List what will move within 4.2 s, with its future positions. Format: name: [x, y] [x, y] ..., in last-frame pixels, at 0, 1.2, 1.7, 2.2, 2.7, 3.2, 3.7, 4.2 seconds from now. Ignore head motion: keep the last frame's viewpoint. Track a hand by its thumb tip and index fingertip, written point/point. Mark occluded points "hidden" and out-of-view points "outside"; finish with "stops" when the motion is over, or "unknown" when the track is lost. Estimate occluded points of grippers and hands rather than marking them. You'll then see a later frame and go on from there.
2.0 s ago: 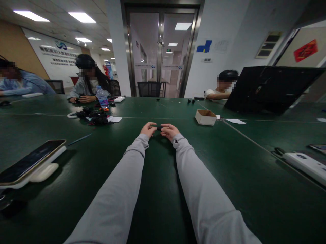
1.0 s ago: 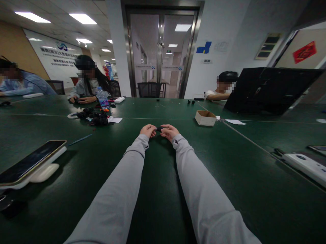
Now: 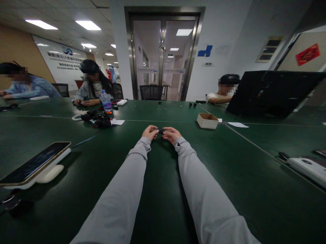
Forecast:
left hand: [158, 131]/[157, 129] [157, 127]/[155, 136] [161, 130]/[157, 133] [160, 130]/[157, 131] [157, 128]/[156, 134] [157, 127]/[155, 135] [159, 132]/[158, 128] [162, 141]/[162, 136]
right hand: [163, 133]/[164, 129] [163, 134]/[163, 129] [163, 132]/[164, 129] [163, 131]/[164, 130] [162, 134]/[163, 129] [162, 134]/[163, 128] [162, 130]/[164, 131] [158, 144]/[159, 137]

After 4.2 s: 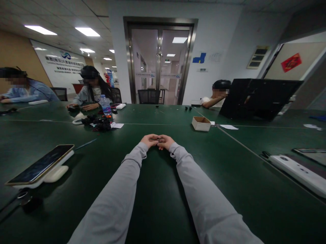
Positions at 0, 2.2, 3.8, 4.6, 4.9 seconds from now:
small black part with a silver metal end: [158, 139] [150, 138] [154, 137] [155, 134] [157, 133]
left hand: [160, 143]/[160, 138] [151, 141]/[153, 138] [155, 133]/[154, 131] [154, 131]/[153, 131] [154, 132]/[153, 133]

